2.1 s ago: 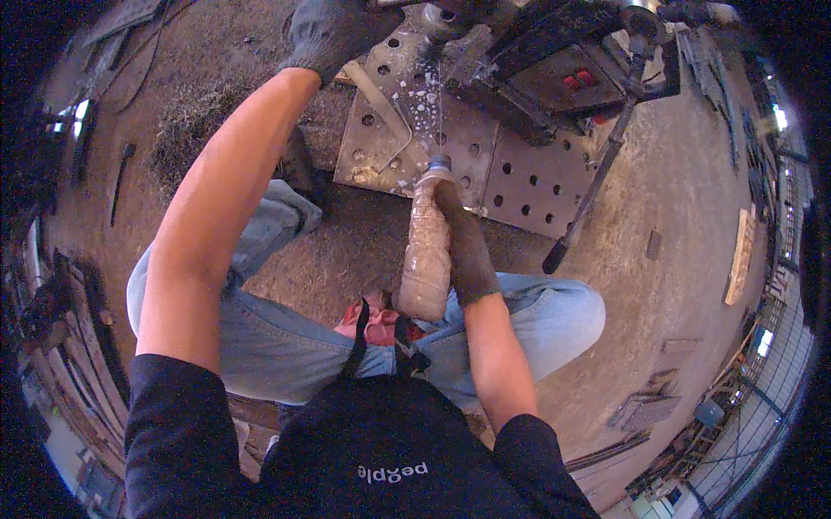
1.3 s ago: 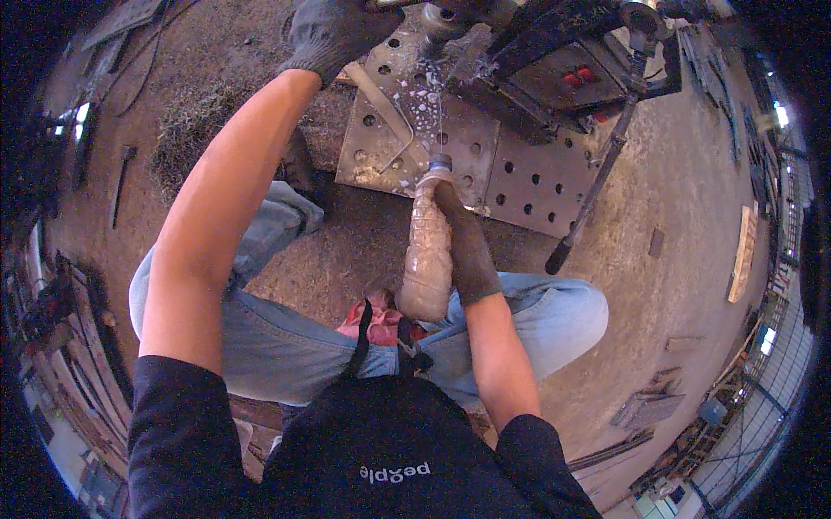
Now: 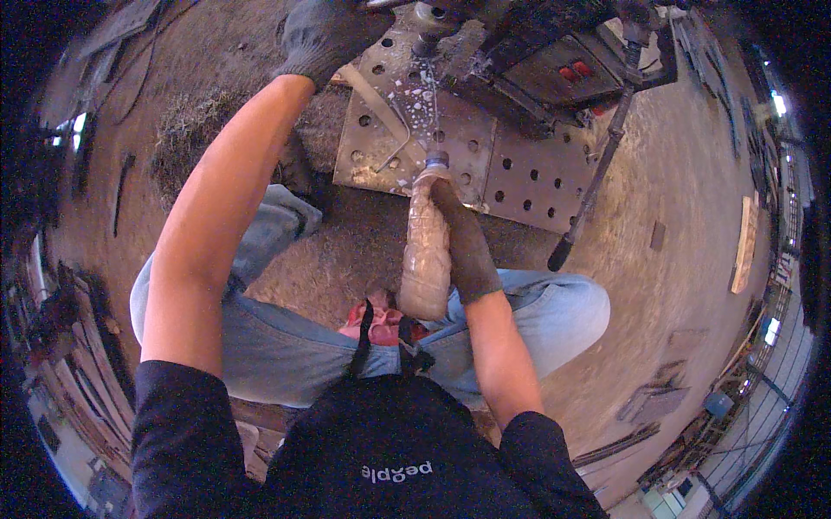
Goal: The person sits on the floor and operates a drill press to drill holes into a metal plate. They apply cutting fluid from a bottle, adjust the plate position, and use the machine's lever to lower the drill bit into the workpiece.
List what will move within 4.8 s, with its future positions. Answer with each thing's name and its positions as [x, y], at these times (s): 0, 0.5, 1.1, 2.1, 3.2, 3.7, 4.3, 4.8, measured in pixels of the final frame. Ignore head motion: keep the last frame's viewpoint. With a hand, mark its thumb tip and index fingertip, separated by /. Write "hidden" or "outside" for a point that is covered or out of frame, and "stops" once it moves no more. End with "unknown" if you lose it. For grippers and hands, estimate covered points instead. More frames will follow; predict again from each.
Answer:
three-spoke drill press feed lever: [636, 10] [637, 21] [636, 24] [636, 24] [638, 23] [636, 13] [614, 54] [618, 65]
left hand: [375, 13]/[352, 17] [374, 13]/[353, 16] [375, 13]/[354, 21] [380, 13]/[357, 20] [381, 16]/[361, 18] [389, 17]/[362, 22] [379, 16]/[356, 7] [387, 15]/[363, 4]
right hand: [439, 185]/[420, 193] [441, 182]/[416, 195] [438, 184]/[415, 195] [436, 183]/[417, 195] [435, 188]/[417, 192] [445, 210]/[438, 196] [446, 201]/[429, 199] [442, 204]/[425, 203]

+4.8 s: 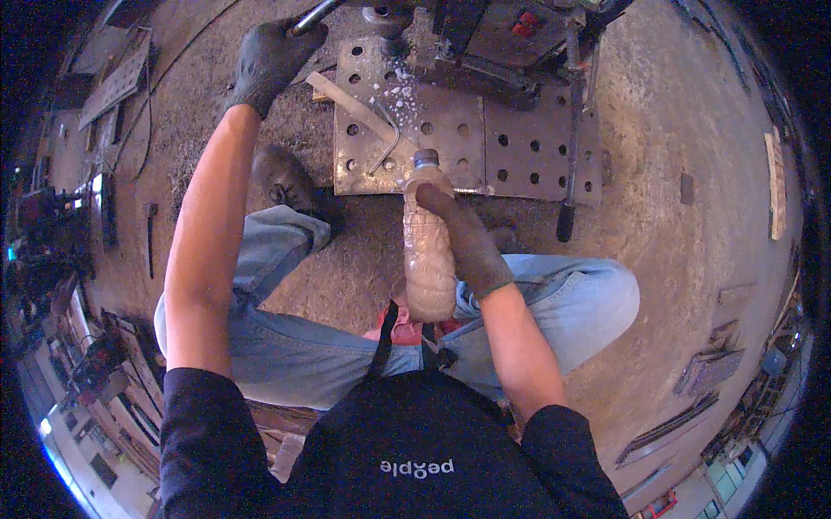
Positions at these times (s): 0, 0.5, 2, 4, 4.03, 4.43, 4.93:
plastic bottle of milky cutting fluid: [428, 240] [424, 242] [421, 235] [647, 310] [647, 310] hidden hidden
three-spoke drill press feed lever: [573, 6] [565, 12] [569, 16] outside outside outside outside
left hand: [327, 32]/[306, 27] [313, 30]/[291, 32] [312, 33]/[304, 39] [626, 157]/[624, 146] [602, 145]/[602, 134] [491, 122]/[502, 102] [494, 136]/[504, 126]
right hand: [423, 195]/[415, 198] [420, 196]/[415, 198] [416, 196]/[423, 194] [618, 272]/[623, 272] [608, 272]/[611, 271] [620, 296]/[617, 287] [707, 253]/[737, 198]

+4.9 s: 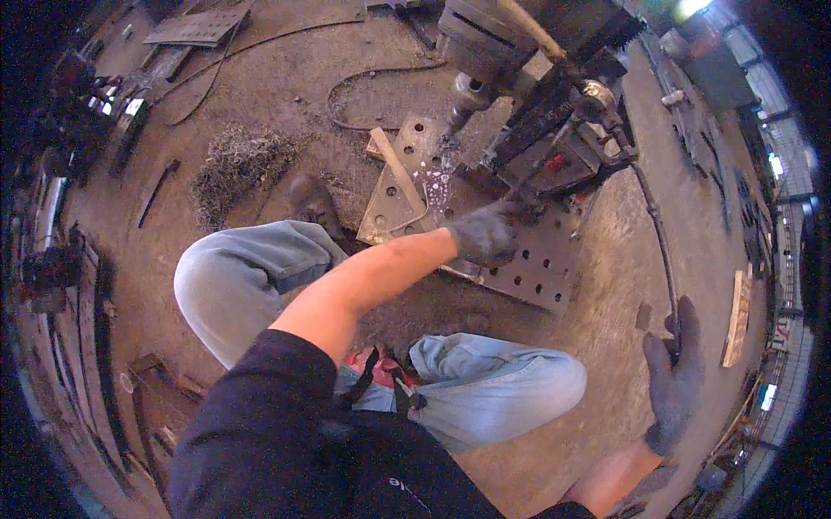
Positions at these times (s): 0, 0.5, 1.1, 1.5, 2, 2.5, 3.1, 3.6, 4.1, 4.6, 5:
three-spoke drill press feed lever: [593, 99] [597, 101] [602, 108] [599, 104] [594, 101] [594, 104] [581, 107] [580, 95] [590, 112] [598, 121] [605, 128]
long flat metal strip: [399, 171] [399, 171] [399, 171] [401, 180] [369, 159] [403, 171] [346, 136] [403, 221] stops
thin L-shaped metal rod: [425, 213] [418, 212] [447, 224] [468, 252] [468, 252] [468, 252] [468, 252] [471, 250] [452, 192] [433, 141] [432, 136]
left hand: [498, 234]/[507, 228] [406, 226]/[393, 215] [425, 240]/[425, 233] [411, 193]/[386, 177] [379, 165]/[366, 170] [391, 182]/[385, 180] [358, 137]/[350, 140] [441, 248]/[445, 236] [423, 163]/[415, 156] [428, 149]/[424, 145] [428, 147]/[420, 141]
right hand: [650, 339]/[680, 304] [600, 309]/[608, 299] [559, 283]/[557, 289] [558, 282]/[555, 290] [555, 284]/[554, 291] [525, 282]/[523, 290] [499, 255]/[501, 271] [496, 254]/[496, 270] [497, 264]/[506, 259] [499, 264]/[506, 266] [499, 269]/[507, 269]

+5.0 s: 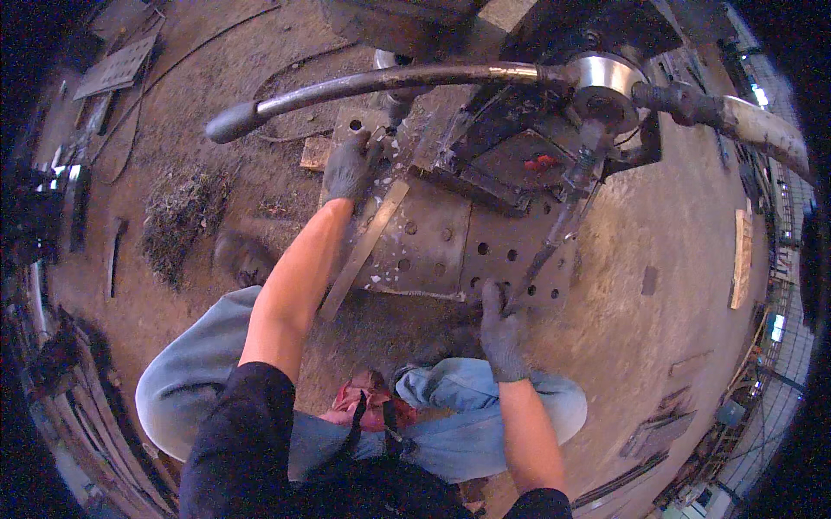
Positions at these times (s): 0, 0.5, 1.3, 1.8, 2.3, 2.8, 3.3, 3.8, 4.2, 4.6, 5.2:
three-spoke drill press feed lever: [605, 92] [621, 97] [613, 90] [583, 77] [622, 113] hidden [615, 59] [617, 61] [570, 51] [637, 77] [536, 118]
thin L-shaped metal rod: [380, 132] hidden hidden hidden [176, 145] hidden hidden hidden [427, 256] stops
left hand: [379, 145]/[370, 136] [382, 145]/[376, 140] [371, 145]/[362, 143] [382, 226]/[371, 206] [151, 169]/[168, 138] unknown
right hand: [485, 288]/[497, 277] [487, 289]/[496, 282] [487, 286]/[489, 288] [533, 287]/[544, 287] unknown

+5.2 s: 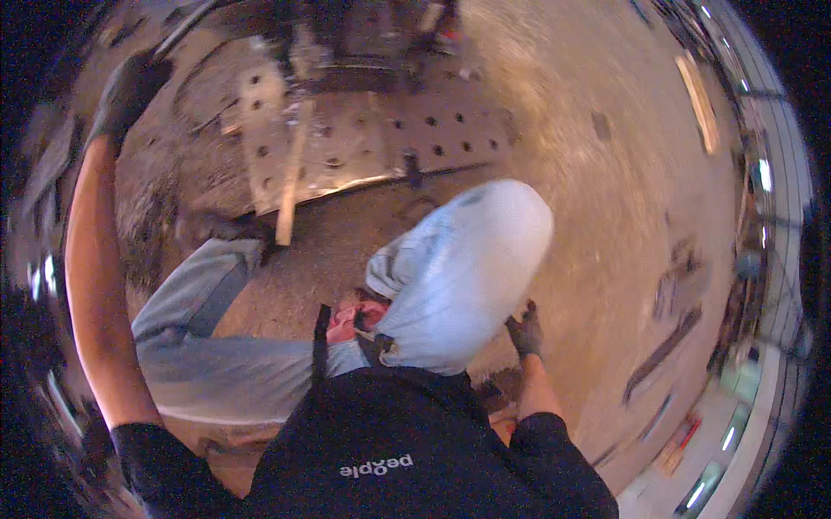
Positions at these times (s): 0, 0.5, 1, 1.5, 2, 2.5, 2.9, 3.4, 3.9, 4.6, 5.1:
plastic bottle of milky cutting fluid: hidden hidden [591, 170] [442, 175] [365, 227] stops
three-spoke drill press feed lever: [396, 6] outside outside outside outside outside outside outside outside outside outside
left hand: [168, 66]/[159, 63] [200, 48]/[188, 53] [215, 51]/[207, 51] [222, 49]/[218, 46] [209, 54]/[194, 63] [207, 59]/[191, 68] [215, 62]/[200, 68] [220, 63]/[208, 68] [218, 64]/[205, 67] stops
right hand: [507, 319]/[535, 303] [487, 221]/[485, 222] [470, 154]/[467, 154] [408, 166]/[399, 170] [344, 183]/[343, 202] stops

